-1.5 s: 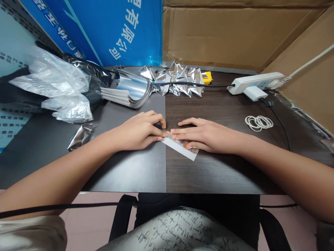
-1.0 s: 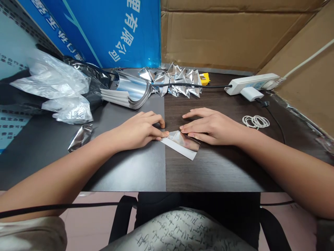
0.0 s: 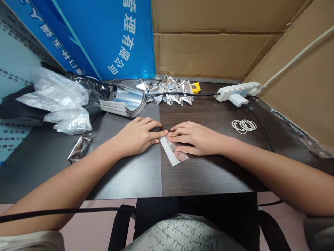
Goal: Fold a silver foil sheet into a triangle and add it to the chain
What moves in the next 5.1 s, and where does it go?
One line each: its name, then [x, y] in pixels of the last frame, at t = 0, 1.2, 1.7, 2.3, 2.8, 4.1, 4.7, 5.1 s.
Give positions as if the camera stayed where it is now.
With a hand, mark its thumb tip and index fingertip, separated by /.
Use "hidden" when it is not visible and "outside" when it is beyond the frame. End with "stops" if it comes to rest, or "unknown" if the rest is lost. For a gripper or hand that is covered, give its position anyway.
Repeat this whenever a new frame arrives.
silver foil sheet with white backing: [174, 149] [178, 166] [178, 142] [173, 139] stops
left hand: [159, 140]/[166, 133] [181, 193]/[177, 194] [174, 147]/[169, 148] [170, 147]/[164, 148] [169, 146]/[163, 148] [168, 144]/[162, 149] [166, 147]/[155, 152] [169, 154]/[168, 150]
right hand: [176, 150]/[169, 142] [183, 171]/[185, 166] [182, 144]/[180, 147] [176, 148]/[179, 149] [175, 145]/[182, 147] [174, 143]/[184, 147] [174, 144]/[181, 147] [175, 144]/[181, 147]

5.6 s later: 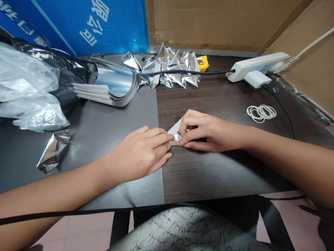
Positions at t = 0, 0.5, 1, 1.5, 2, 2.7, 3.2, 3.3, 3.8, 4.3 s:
silver foil sheet with white backing: [176, 134] [178, 137] [175, 156] [183, 176] [189, 197] [178, 153] [178, 153] [178, 153] [177, 150] [177, 150]
left hand: [171, 154]/[172, 147] [170, 151]/[171, 149] [182, 222]/[179, 177] [189, 200]/[176, 197] [194, 219]/[176, 204] [181, 173]/[177, 173] [182, 173]/[177, 173] [181, 173]/[177, 174] [179, 172]/[174, 174] [177, 171]/[173, 174]
right hand: [187, 147]/[179, 147] [192, 158]/[187, 153] [188, 168]/[187, 163] [185, 188]/[182, 179] [189, 196]/[189, 186] [188, 174]/[182, 168] [195, 178]/[185, 174] [195, 179]/[185, 175] [198, 183]/[185, 179] [197, 182]/[185, 181]

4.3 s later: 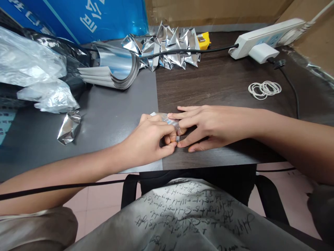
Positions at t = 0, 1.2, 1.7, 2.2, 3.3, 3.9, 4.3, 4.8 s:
silver foil sheet with white backing: [173, 124] [172, 126] [172, 126] [171, 133] [171, 136] [172, 138] stops
left hand: [173, 143]/[170, 145] [176, 151]/[168, 148] [175, 151]/[169, 147] [169, 130]/[166, 130] [170, 142]/[165, 135] [170, 143]/[176, 132] stops
right hand: [191, 151]/[180, 151] [188, 150]/[180, 149] [187, 151]/[178, 149] [186, 151]/[178, 147] [182, 123]/[184, 123] [186, 124]/[183, 122] [188, 128]/[184, 125] [197, 142]/[185, 137]

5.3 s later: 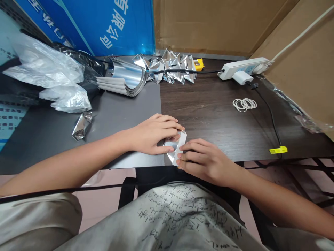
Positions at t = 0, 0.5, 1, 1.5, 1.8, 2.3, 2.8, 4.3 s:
left hand: [174, 151]/[175, 141] [173, 153]/[173, 140] [173, 153]/[173, 140] [174, 154]/[173, 141] [175, 155]/[173, 140] [174, 154]/[173, 141] [174, 157]/[174, 141] [165, 161]/[167, 159]
right hand: [181, 166]/[181, 166] [178, 160]/[178, 160] [176, 158]/[178, 158] [178, 159]/[177, 160] [179, 166]/[174, 161] [178, 170]/[175, 156] [174, 174]/[176, 155] [202, 162]/[195, 150]

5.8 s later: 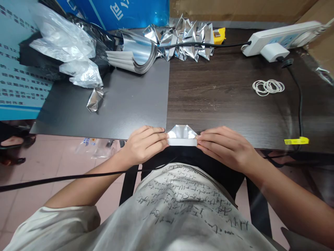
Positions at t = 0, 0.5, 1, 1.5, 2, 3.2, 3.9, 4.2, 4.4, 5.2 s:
silver foil sheet with white backing: [182, 135] [182, 135] [183, 132] [183, 131] [182, 130] [182, 133] [183, 137] [184, 131] [191, 110] [202, 81]
left hand: [167, 143]/[166, 143] [168, 140]/[168, 140] [167, 135]/[165, 138] [168, 133]/[164, 136] [167, 132]/[164, 135] [168, 132]/[161, 137] [167, 142]/[170, 141] [166, 127]/[163, 133] [175, 111]/[173, 114] [201, 72]/[194, 78]
right hand: [202, 145]/[198, 145] [201, 142]/[198, 142] [200, 138]/[200, 139] [200, 136]/[201, 138] [197, 134]/[202, 136] [197, 133]/[200, 135] [200, 145]/[197, 144] [202, 133]/[201, 136] [207, 109]/[207, 114] [202, 79]/[203, 86]

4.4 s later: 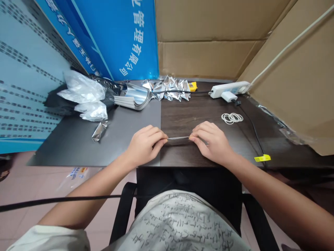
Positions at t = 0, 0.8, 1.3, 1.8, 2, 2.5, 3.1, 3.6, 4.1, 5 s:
silver foil sheet with white backing: [178, 138] [185, 117] [189, 110] [178, 92] hidden hidden hidden hidden hidden hidden
left hand: [167, 140]/[165, 142] [182, 112]/[178, 115] [189, 105]/[183, 110] [173, 98]/[175, 98] [171, 98]/[173, 99] [170, 99]/[171, 99] [170, 97]/[171, 99] [173, 99]/[171, 97] stops
right hand: [189, 137]/[191, 140] [184, 116]/[186, 120] [192, 108]/[190, 111] [181, 91]/[178, 92] [180, 89]/[178, 89] [178, 92]/[176, 92] [178, 92]/[176, 92] [176, 93]/[174, 92] [176, 93]/[174, 93] [164, 83]/[166, 83]

